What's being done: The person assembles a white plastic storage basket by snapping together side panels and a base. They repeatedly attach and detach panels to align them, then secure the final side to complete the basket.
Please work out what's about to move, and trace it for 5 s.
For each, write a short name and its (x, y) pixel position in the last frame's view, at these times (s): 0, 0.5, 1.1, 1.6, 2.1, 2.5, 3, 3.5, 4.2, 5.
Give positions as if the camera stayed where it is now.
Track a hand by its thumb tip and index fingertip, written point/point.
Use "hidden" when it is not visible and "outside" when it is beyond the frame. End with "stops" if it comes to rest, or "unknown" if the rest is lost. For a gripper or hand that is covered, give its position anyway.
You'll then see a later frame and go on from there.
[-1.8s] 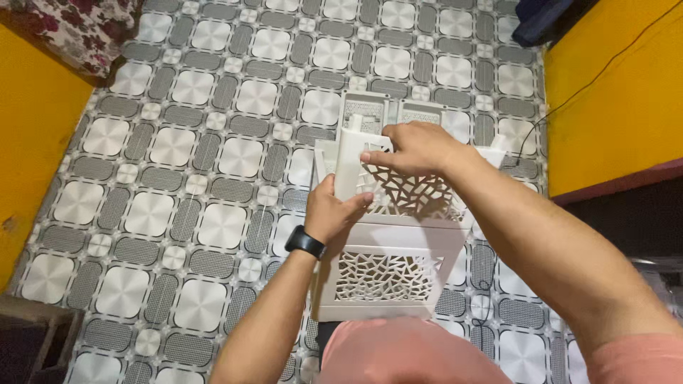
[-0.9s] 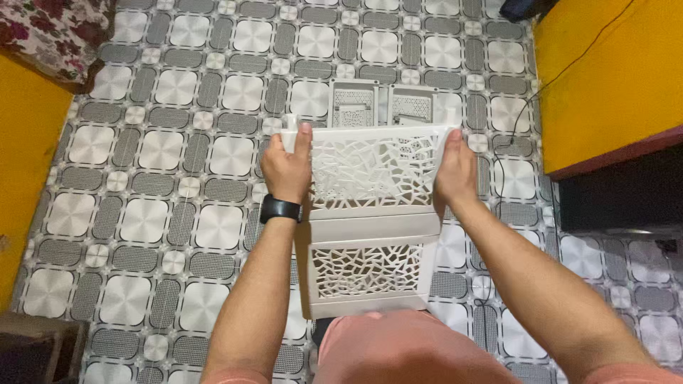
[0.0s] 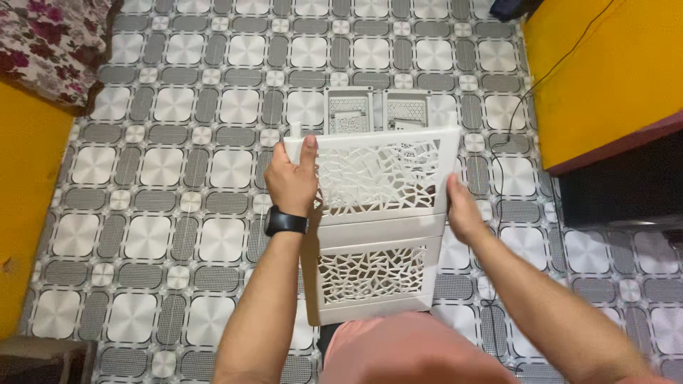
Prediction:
white plastic tiered basket rack: (376, 229) (352, 232) (333, 221) (329, 226) (332, 223) (330, 222) (355, 227) (371, 215) (359, 220) (350, 180)
left hand: (313, 139)/(299, 150) (389, 125)/(353, 87) (431, 136)/(398, 130) (436, 144)/(403, 131) (443, 145)/(407, 130) (443, 149)/(409, 132) (400, 166)/(360, 112) (338, 222)/(334, 205) (355, 223)/(345, 212) (378, 155)/(357, 161)
right hand: (449, 176)/(429, 180) (403, 195)/(399, 182) (413, 193)/(403, 181) (418, 189)/(404, 190) (434, 174)/(415, 166) (429, 173)/(414, 160) (403, 204)/(412, 193) (439, 164)/(469, 142) (343, 143)/(358, 122) (383, 251)/(403, 199)

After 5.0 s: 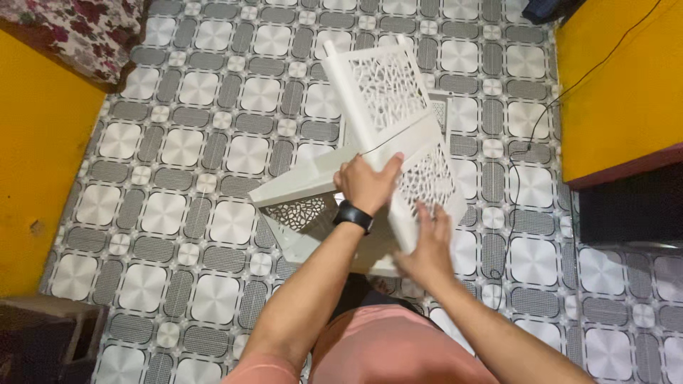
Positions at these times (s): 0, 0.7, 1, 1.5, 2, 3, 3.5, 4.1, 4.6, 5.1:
white plastic tiered basket rack: (368, 181) (379, 222) (372, 218) (368, 175) (309, 144) (284, 118) (233, 113) (200, 124) (197, 127) (216, 106)
white lattice side panel: (363, 118) (363, 118) (363, 118) (363, 118) (363, 118) (363, 118) (363, 118) (382, 170) (391, 154) (414, 82)
left hand: (399, 159)/(377, 163) (241, 185)/(253, 204) (248, 191)/(261, 198) (215, 138)/(244, 144) (245, 164)/(252, 170) (268, 163)/(271, 165) (246, 157)/(243, 155) (229, 184)/(225, 178) (256, 188)/(235, 181) (292, 155)/(271, 153)
right hand: (396, 255)/(421, 205) (474, 256)/(473, 239) (479, 232)/(474, 215) (488, 160)/(479, 147) (364, 148)/(351, 154) (357, 113)/(349, 122) (374, 144)/(374, 150) (382, 200)/(383, 206) (407, 181)/(407, 183) (443, 127)/(440, 112)

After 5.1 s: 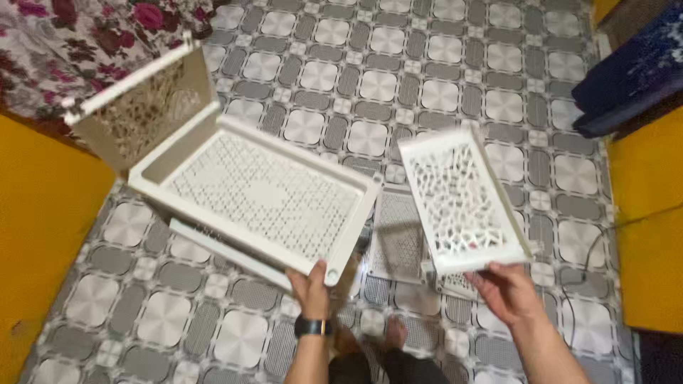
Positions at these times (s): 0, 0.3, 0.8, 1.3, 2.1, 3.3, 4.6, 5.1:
white plastic tiered basket rack: (251, 203) (264, 181) (282, 199) (311, 244) (328, 234) (338, 238) (332, 230) (335, 232)
white lattice side panel: (461, 201) (489, 197) (537, 230) (635, 262) (609, 248) (589, 305) outside outside
left hand: (321, 263)/(299, 253) (345, 240)/(320, 223) (345, 250)/(324, 228) (330, 293)/(334, 275) (325, 288)/(329, 281) (318, 282)/(328, 279) (315, 277)/(324, 269) (314, 278)/(322, 271)
right hand: (492, 265)/(488, 241) (511, 254)/(509, 223) (578, 279)/(551, 246) (586, 325)/(556, 282) (574, 318)/(539, 272) (598, 323)/(612, 318) outside/(631, 361) outside/(656, 382)

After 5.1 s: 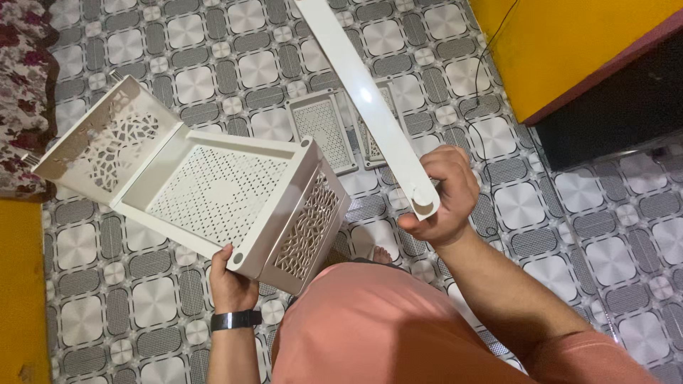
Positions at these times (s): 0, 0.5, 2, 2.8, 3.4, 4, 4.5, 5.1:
white plastic tiered basket rack: (226, 201) (229, 201) (178, 224) (177, 216) (245, 245) (288, 298) (301, 328) (301, 332)
white lattice side panel: (363, 101) (379, 111) (261, 155) (225, 179) (275, 194) (274, 233) (271, 258) (263, 266)
left hand: (227, 247)/(236, 238) (229, 247)/(238, 237) (246, 237)/(249, 233) (239, 240)/(249, 236) (206, 264)/(219, 245) (212, 291)/(226, 276) (238, 332)/(226, 319) (235, 337)/(225, 323)
right hand: (394, 222)/(422, 171) (374, 233)/(418, 184) (248, 162)/(279, 156) (218, 251)/(215, 219) (353, 163)/(331, 166) (354, 225)/(330, 227) (363, 250)/(336, 256) (327, 189)/(313, 189)

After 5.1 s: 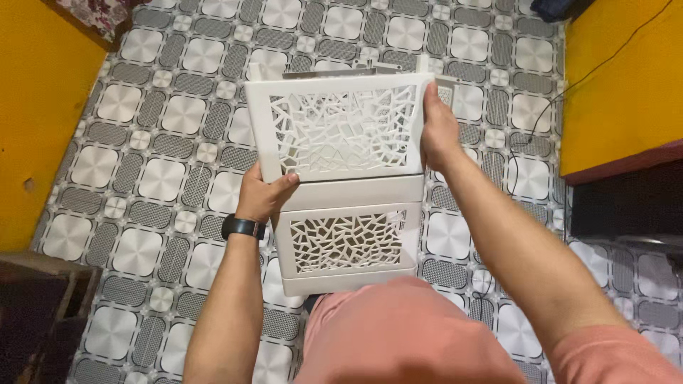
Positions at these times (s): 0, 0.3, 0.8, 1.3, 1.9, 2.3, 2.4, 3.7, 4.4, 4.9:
white plastic tiered basket rack: (347, 203) (350, 207) (371, 200) (369, 198) (372, 205) (376, 210) (379, 211) (377, 212) (383, 215) (388, 214)
white lattice side panel: (344, 130) (358, 134) (382, 129) (393, 133) (389, 135) (396, 145) (399, 146) (396, 152) (398, 152) (409, 149)
left hand: (295, 176)/(288, 166) (302, 174)/(293, 165) (337, 183)/(327, 156) (333, 174)/(320, 150) (334, 162)/(328, 160) (334, 162)/(329, 155) (337, 164)/(332, 156) (352, 130)/(330, 126) (354, 133)/(328, 133) (352, 187)/(334, 162)
right hand: (436, 83)/(410, 92) (446, 109)/(420, 113) (409, 75)/(427, 51) (337, 113)/(367, 93) (491, 92)/(468, 96) (490, 134)/(460, 141) (492, 140)/(464, 142) (350, 116)/(363, 95) (497, 126)/(463, 136) (512, 133)/(474, 138)

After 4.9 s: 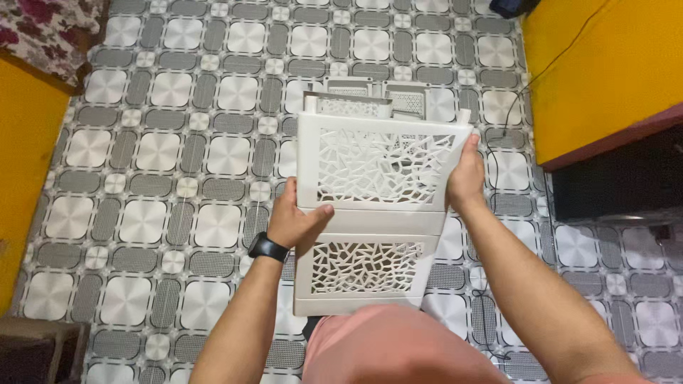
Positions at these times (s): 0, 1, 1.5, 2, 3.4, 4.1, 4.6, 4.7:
white lattice side panel: (382, 164) (380, 169) (385, 162) (370, 175) (390, 170) (392, 170) (401, 172) (404, 168)
left hand: (332, 208)/(312, 187) (327, 180)/(305, 164) (336, 174)/(318, 165) (326, 183)/(305, 182) (351, 210)/(325, 184) (348, 212)/(324, 184) (383, 160)/(379, 92) (389, 166)/(383, 90)
right hand: (477, 137)/(443, 145) (313, 157)/(337, 128) (479, 99)/(462, 100) (462, 147)/(435, 170) (368, 55)/(372, 48) (360, 99)/(363, 101) (366, 112)/(358, 114) (371, 106)/(362, 107)

